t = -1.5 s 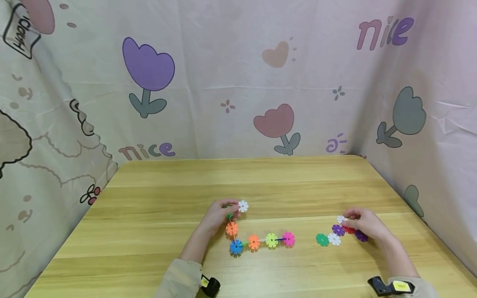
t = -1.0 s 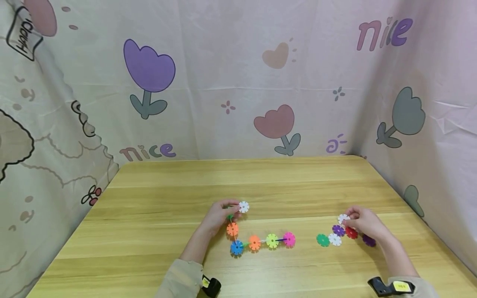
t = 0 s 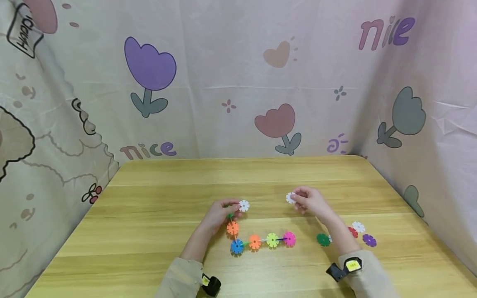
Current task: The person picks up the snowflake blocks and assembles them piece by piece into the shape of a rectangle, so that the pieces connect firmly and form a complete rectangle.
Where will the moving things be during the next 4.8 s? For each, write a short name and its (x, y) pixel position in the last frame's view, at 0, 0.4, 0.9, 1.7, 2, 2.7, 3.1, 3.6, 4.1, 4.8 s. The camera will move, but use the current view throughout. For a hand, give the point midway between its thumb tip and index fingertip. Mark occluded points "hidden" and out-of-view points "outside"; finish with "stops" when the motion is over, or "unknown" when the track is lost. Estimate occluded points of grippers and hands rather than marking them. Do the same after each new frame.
white snowflake block: (291, 198) (273, 198) (260, 201) (254, 204) stops
right hand: (287, 198) (269, 197) (255, 200) (249, 203) (247, 203) (248, 203) (248, 204) stops

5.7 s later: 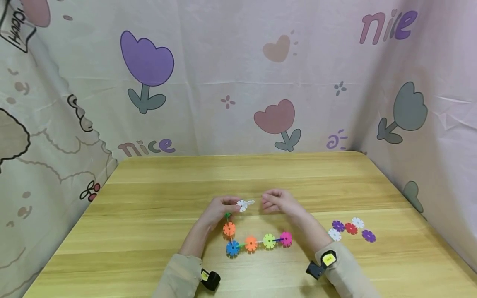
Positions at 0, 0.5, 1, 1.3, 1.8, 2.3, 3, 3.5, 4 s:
purple snowflake block: (338, 226) (338, 226) (338, 225) (338, 225) (337, 219) (308, 200) (268, 198) (260, 201) (259, 202)
right hand: (258, 199) (312, 198) (334, 224) (334, 228) (333, 221) (304, 203) (263, 199) (255, 202) (254, 203)

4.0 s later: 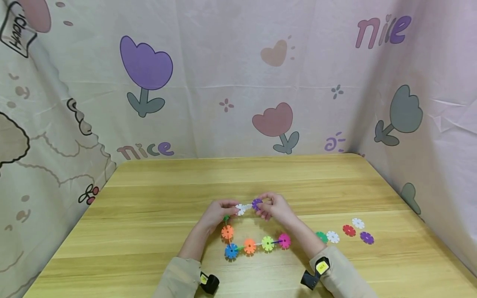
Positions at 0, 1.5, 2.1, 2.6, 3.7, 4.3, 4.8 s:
purple snowflake block: (257, 204) (251, 206) stops
right hand: (252, 205) (247, 207) (246, 206) (249, 205) (317, 212) (316, 238) (316, 236)

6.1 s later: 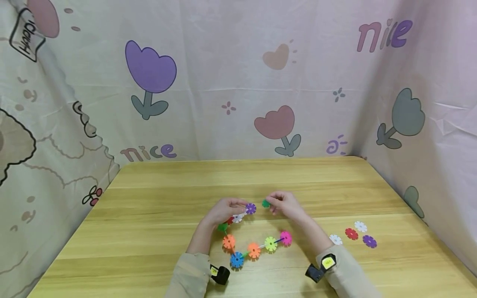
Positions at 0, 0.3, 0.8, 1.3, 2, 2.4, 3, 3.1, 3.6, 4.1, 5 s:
right hand: (262, 203) (256, 201) (255, 203) (254, 203) (254, 204) (254, 204) (269, 201) (275, 201) (314, 206) (333, 233) (332, 241)

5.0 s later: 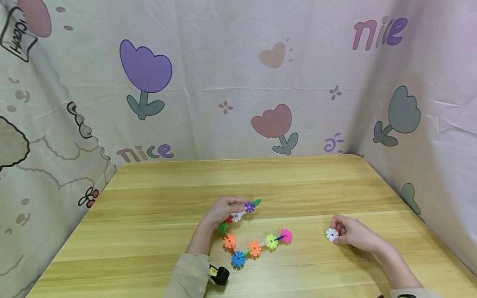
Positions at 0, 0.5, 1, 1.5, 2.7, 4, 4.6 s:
white snowflake block: (332, 234) (321, 221) (295, 205) (275, 199) (264, 199) (260, 198) (253, 199)
right hand: (329, 239) (317, 224) (292, 208) (272, 201) (259, 201) (256, 198) (250, 200)

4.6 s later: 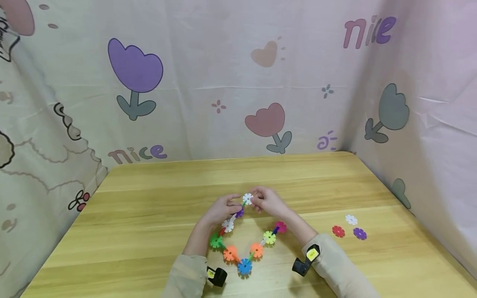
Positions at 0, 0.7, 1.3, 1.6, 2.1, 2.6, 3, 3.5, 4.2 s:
white snowflake block: (247, 199) (244, 199) (241, 197) (236, 195) (232, 194) stops
red snowflake block: (338, 231) (338, 231) (337, 231) (337, 232) (337, 230) (327, 224) (303, 203) (264, 193) (244, 196)
left hand: (237, 203) (236, 202) (233, 201) (230, 198) stops
right hand: (245, 199) (263, 205) (319, 218) (334, 228) (335, 235) (324, 226) (298, 207) (259, 193) (242, 195)

